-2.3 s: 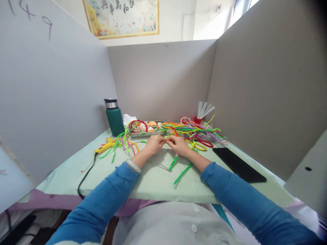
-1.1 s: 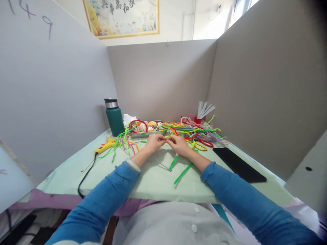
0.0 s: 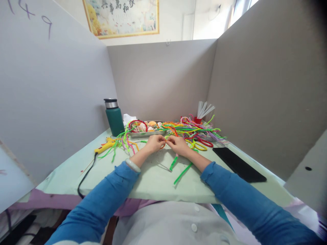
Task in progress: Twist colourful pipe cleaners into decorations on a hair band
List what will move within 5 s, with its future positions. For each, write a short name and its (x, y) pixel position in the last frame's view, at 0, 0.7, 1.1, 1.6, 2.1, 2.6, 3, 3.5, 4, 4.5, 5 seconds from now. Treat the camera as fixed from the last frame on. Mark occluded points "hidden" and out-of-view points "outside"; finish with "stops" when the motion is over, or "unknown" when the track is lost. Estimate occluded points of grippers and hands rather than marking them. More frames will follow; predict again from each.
orange pipe cleaner: (164, 144) (164, 145) (165, 143) (165, 142) (165, 142) (165, 142) (165, 142) (165, 143) (164, 144) (164, 145) (161, 152)

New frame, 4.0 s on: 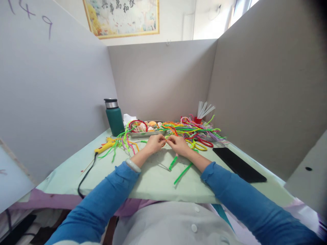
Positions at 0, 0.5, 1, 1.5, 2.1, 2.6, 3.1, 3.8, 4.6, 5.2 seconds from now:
orange pipe cleaner: (164, 144) (164, 145) (161, 152) (164, 151) (165, 152) (169, 152) (171, 151) (163, 133) (160, 135) (159, 135)

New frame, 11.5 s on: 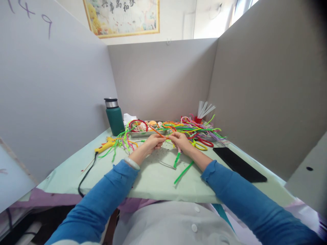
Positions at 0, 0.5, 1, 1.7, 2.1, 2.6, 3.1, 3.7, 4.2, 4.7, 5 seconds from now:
orange pipe cleaner: (158, 133) (160, 133) (161, 132) (161, 131) (164, 133) (168, 133) (164, 132) (165, 131) (167, 136) (166, 139) (166, 139)

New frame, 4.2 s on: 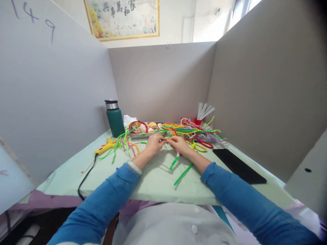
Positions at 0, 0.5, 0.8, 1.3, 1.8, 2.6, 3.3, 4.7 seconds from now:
orange pipe cleaner: (167, 138) (166, 141) (166, 141) (167, 143) (167, 144) stops

